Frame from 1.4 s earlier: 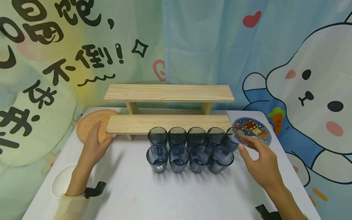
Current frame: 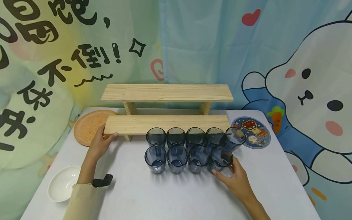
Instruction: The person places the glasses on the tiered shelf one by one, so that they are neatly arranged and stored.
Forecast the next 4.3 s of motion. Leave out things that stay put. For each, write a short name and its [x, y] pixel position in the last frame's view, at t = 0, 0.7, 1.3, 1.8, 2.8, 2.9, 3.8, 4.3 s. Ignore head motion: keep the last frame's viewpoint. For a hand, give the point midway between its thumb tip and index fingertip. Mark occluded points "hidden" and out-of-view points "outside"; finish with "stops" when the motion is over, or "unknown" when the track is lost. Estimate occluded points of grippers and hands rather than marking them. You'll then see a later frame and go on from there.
blue drinking glass: [220, 159] [220, 160] [233, 152] [241, 115] [226, 80] stops
right hand: [221, 159] [221, 160] [232, 153] [239, 118] [226, 80] [226, 80] [228, 80] [241, 85]

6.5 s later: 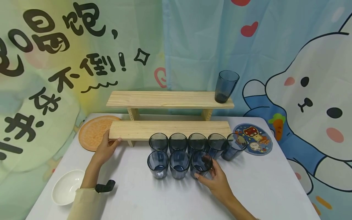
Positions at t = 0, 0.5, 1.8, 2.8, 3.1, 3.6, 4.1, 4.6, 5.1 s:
blue drinking glass: [201, 164] [202, 165] [209, 112] [201, 86] stops
right hand: [203, 162] [203, 163] [212, 111] [202, 86] [201, 85] [203, 83] [208, 87] [200, 136] [190, 162]

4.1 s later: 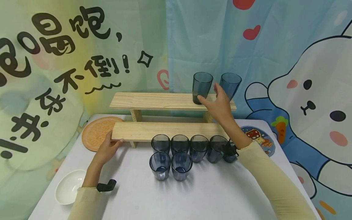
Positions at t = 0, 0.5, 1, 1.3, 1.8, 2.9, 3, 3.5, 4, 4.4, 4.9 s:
blue drinking glass: [181, 166] [181, 166] [181, 166] [181, 166] [181, 166] [183, 166] [184, 165] [189, 140] [184, 107] [177, 95] [174, 87]
right hand: [211, 89] [202, 137] [192, 163] [187, 163] [185, 164] [185, 165] [186, 163] [192, 139] [188, 106] [180, 94] [177, 85]

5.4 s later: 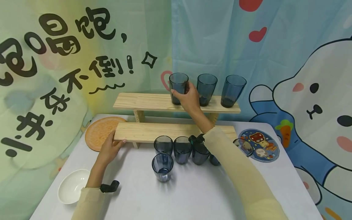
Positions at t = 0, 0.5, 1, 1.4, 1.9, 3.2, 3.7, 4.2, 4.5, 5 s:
blue drinking glass: [163, 167] [163, 167] [163, 167] [163, 167] [163, 167] [163, 168] [158, 163] [155, 122] [156, 101] [151, 91]
right hand: [182, 86] [184, 87] [184, 110] [175, 164] [170, 166] [167, 167] [162, 162] [159, 123] [159, 103] [154, 89]

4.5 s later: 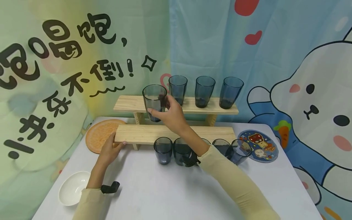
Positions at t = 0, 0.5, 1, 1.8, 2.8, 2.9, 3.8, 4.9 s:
blue drinking glass: [155, 103] [150, 93] [150, 90] stops
right hand: [158, 105] [154, 91] [155, 88] [158, 88] [209, 109] [223, 112] [243, 150] [242, 151]

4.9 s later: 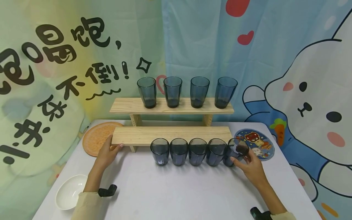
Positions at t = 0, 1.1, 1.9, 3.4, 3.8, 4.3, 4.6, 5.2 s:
blue drinking glass: [235, 152] [212, 120] [154, 114] [117, 90] [120, 90] stops
right hand: [238, 150] [214, 120] [160, 113] [124, 87] [127, 86] [128, 87] [129, 88] [136, 101]

